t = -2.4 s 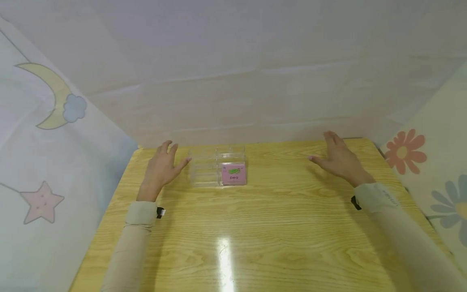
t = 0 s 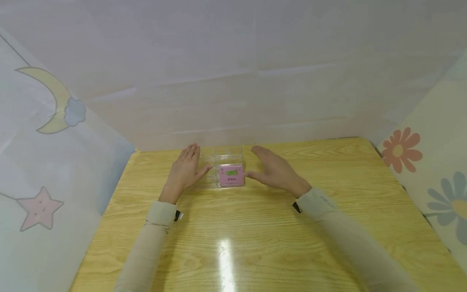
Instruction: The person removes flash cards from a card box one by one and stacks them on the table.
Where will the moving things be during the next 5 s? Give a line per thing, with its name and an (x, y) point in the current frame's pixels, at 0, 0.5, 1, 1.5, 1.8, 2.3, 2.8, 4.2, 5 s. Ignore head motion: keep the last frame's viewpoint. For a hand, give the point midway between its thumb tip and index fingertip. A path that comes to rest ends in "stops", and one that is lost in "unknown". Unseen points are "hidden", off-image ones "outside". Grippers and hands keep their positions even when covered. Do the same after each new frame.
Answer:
right hand: (254, 162) (240, 168) (232, 174) stops

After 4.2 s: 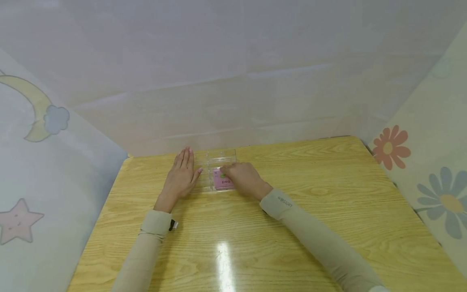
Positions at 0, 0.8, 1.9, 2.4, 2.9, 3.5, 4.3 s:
pink pea flash card: (225, 179) (225, 180) (225, 175) (227, 173) (227, 171) (230, 168) (241, 165)
right hand: (228, 174) (228, 174) (229, 169) (232, 167) (234, 165) (240, 159) (252, 157)

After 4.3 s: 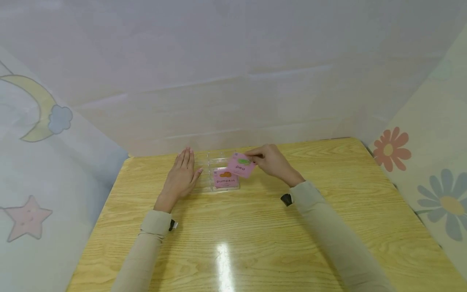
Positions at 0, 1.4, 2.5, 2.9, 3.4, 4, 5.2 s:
pink pea flash card: (241, 165) (269, 177) (271, 183) (271, 184) stops
right hand: (252, 157) (280, 167) (281, 173) (278, 174) stops

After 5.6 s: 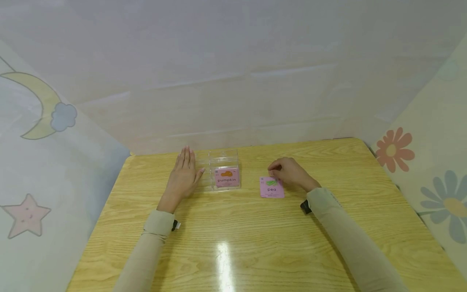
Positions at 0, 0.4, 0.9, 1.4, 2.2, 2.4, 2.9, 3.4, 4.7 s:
right hand: (275, 172) (272, 170) (266, 169) (261, 168) (255, 167) (253, 167) (248, 168) (245, 169) (230, 176)

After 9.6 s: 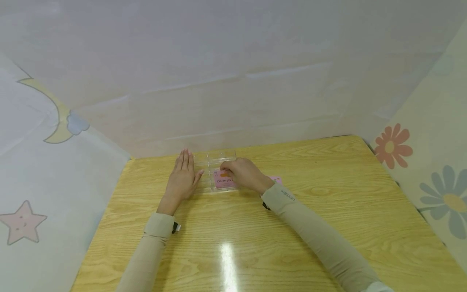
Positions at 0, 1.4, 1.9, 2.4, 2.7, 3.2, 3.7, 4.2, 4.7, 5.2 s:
pink pumpkin flash card: (225, 178) (228, 172) (233, 169) (238, 169) (242, 170) (247, 173) (257, 173) (264, 175) (267, 178) (270, 179)
right hand: (226, 174) (233, 167) (240, 162) (246, 162) (251, 162) (256, 165) (267, 164) (275, 165) (276, 167) (279, 168)

